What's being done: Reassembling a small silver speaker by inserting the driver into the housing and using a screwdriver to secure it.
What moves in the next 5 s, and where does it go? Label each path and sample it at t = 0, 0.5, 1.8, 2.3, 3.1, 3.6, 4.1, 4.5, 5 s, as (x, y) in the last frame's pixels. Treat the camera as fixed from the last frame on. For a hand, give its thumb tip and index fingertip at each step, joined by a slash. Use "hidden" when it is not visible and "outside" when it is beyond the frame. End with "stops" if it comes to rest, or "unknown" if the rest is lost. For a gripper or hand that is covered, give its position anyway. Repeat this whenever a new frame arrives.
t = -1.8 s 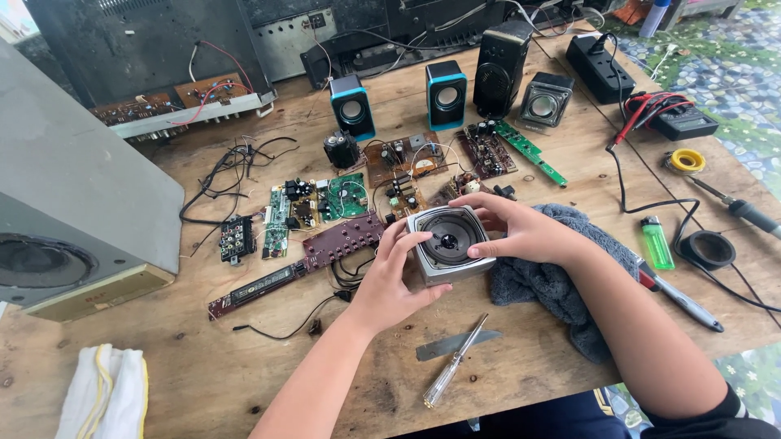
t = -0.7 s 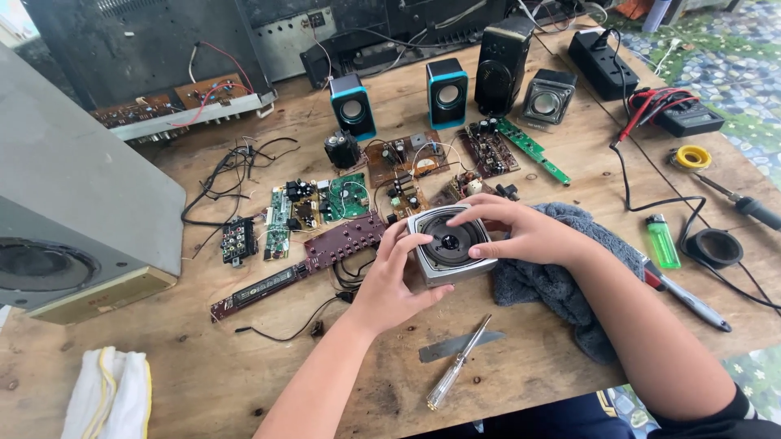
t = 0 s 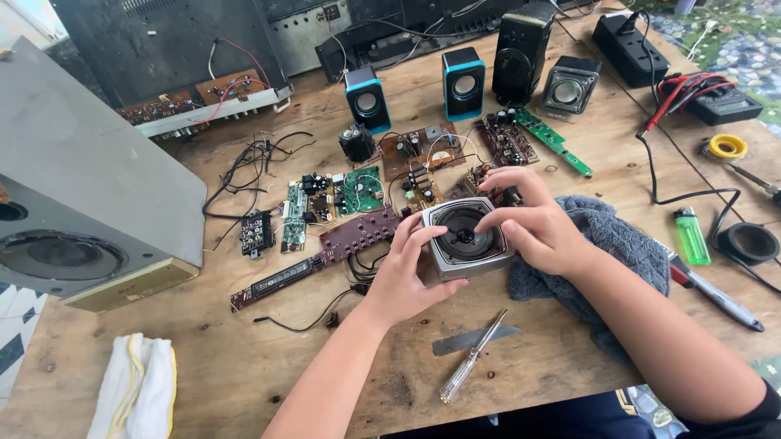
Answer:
small silver speaker: (466, 238) (465, 236) (441, 245) (441, 246) (465, 249) (461, 251) (463, 250) (462, 248) (472, 243)
blue-gray fluffy towel: (586, 271) (586, 271) (537, 214) (520, 193) (541, 262) stops
left hand: (462, 282)/(442, 231) (461, 284)/(440, 233) (463, 283)/(444, 235) (464, 284)/(445, 238) (475, 306)/(451, 249) (480, 301)/(451, 250) stops
right hand: (500, 223)/(481, 235) (511, 198)/(500, 198) (452, 237)/(457, 224) (460, 237)/(452, 222) unknown

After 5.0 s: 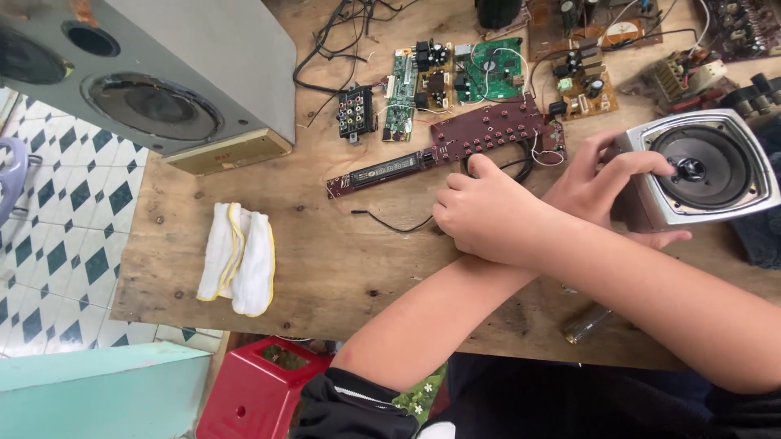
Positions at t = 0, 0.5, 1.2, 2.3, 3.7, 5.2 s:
small silver speaker: (696, 171) (716, 176) (717, 179) (707, 177) (705, 180) (715, 165)
clear-handled screwdriver: (587, 323) (587, 323) (587, 323) (587, 323) (587, 323) (727, 50)
small dark screw: hidden (673, 130) (676, 139) (665, 136) (660, 141) hidden
left hand: (670, 249)/(656, 173) (673, 241)/(674, 186) (684, 242)/(682, 181) (676, 241)/(675, 183) (673, 240)/(673, 183) (682, 238)/(682, 178)
right hand: (465, 202)/(469, 222) (683, 117)/(684, 135) (691, 117)/(689, 154) (688, 120)/(671, 143) (701, 129)/(678, 144) outside

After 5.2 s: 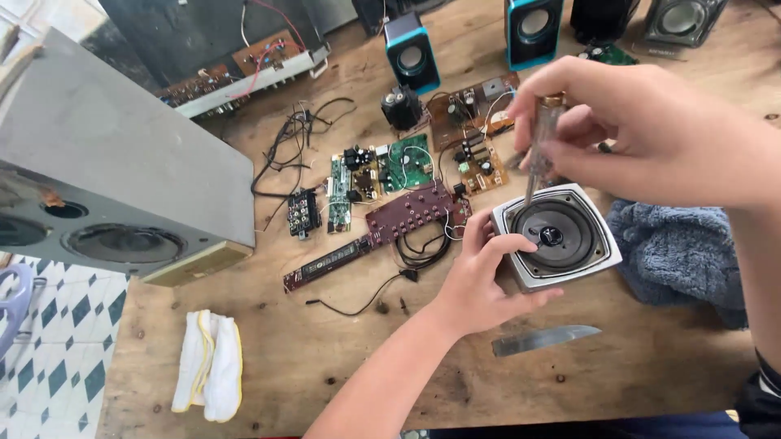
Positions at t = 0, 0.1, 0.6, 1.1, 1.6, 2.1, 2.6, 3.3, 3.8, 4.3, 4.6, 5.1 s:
small silver speaker: (555, 237) (556, 237) (555, 240) (552, 238) (550, 237) (535, 241) (607, 244) (612, 221) (558, 223) (567, 223) (564, 223) (560, 222)
clear-handled screwdriver: (539, 149) (547, 152) (539, 170) (527, 166) (523, 165) (503, 172) (526, 192) (714, 128) (577, 146) (571, 160) (574, 160) (563, 163)
left hand: (551, 298)/(531, 251) (552, 297)/(531, 250) (550, 294)/(530, 247) (550, 294)/(526, 247) (547, 294)/(526, 246) (486, 222)/(492, 191) (566, 236)/(545, 202) (582, 222)/(588, 159) (518, 227)/(537, 173) (518, 223)/(538, 182) (513, 228)/(534, 190) (508, 230)/(529, 191)
right hand: (556, 148)/(525, 128) (567, 153)/(536, 139) (557, 167)/(526, 167) (546, 171)/(506, 147) (546, 131)/(498, 97) (510, 167)/(514, 151) (529, 201)/(542, 198) (722, 126)/(709, 103) (593, 138)/(588, 121) (579, 150)/(581, 136) (582, 147)/(582, 134) (576, 148)/(572, 140)

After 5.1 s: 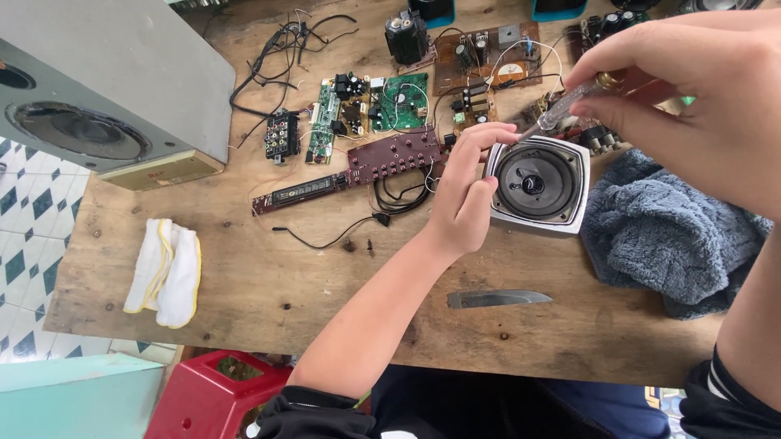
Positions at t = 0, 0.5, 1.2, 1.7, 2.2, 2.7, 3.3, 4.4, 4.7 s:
clear-handled screwdriver: (556, 112) (553, 120) (543, 115) (530, 98) (528, 95) (532, 95) (530, 93) (519, 103) (515, 110)
right hand: (574, 100)/(573, 90) (573, 108)/(565, 95) (553, 99)/(541, 62) (543, 55)/(533, 33) (540, 55)/(525, 39) (538, 51)/(534, 32) (554, 55)/(533, 30) (524, 70)/(513, 45) (495, 93)/(502, 50)

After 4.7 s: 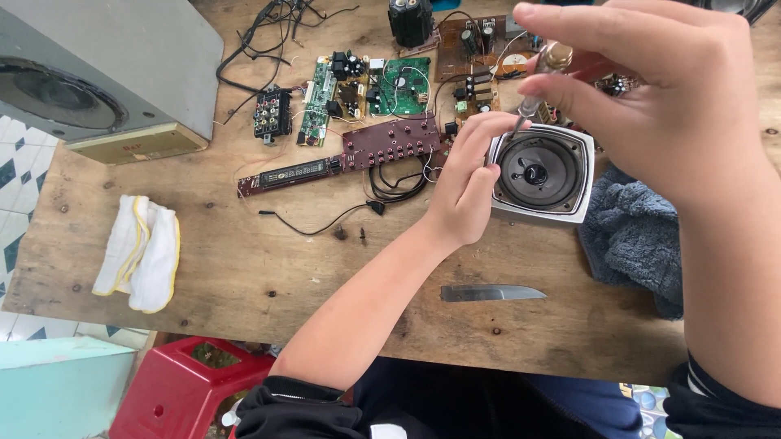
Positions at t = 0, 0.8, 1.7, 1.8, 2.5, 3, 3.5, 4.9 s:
clear-handled screwdriver: (535, 95) (524, 98) (528, 90) (526, 91) (535, 84) (533, 87) (529, 91) (520, 89)
right hand: (515, 76)/(527, 28) (520, 57)/(515, 31) (534, 68)/(520, 25) (526, 69)/(520, 25) (573, 44)/(538, 30) (569, 49)/(535, 45) (547, 63)/(528, 56) (519, 60)/(507, 32)

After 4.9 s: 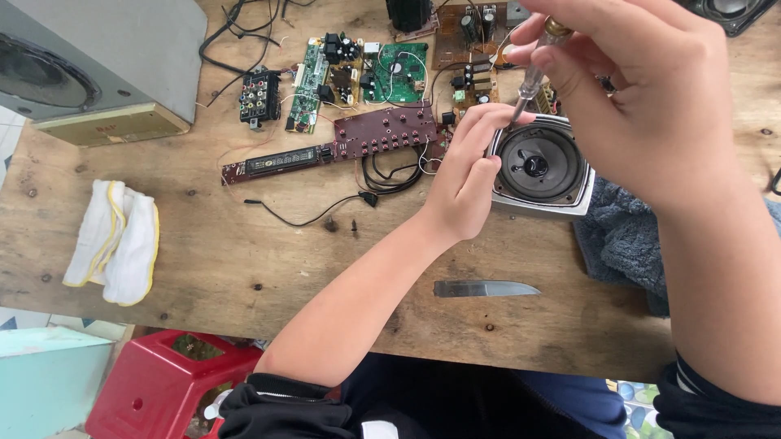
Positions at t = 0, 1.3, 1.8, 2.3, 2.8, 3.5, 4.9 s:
clear-handled screwdriver: (533, 76) (538, 64) (542, 72) (535, 79) (539, 73) (527, 81) (520, 95)
right hand: (534, 44)/(524, 11) (565, 50)/(523, 4) (529, 53)/(540, 12) (549, 44)/(519, 3) (554, 30)/outside (519, 40)/(526, 8) (521, 59)/(502, 44)

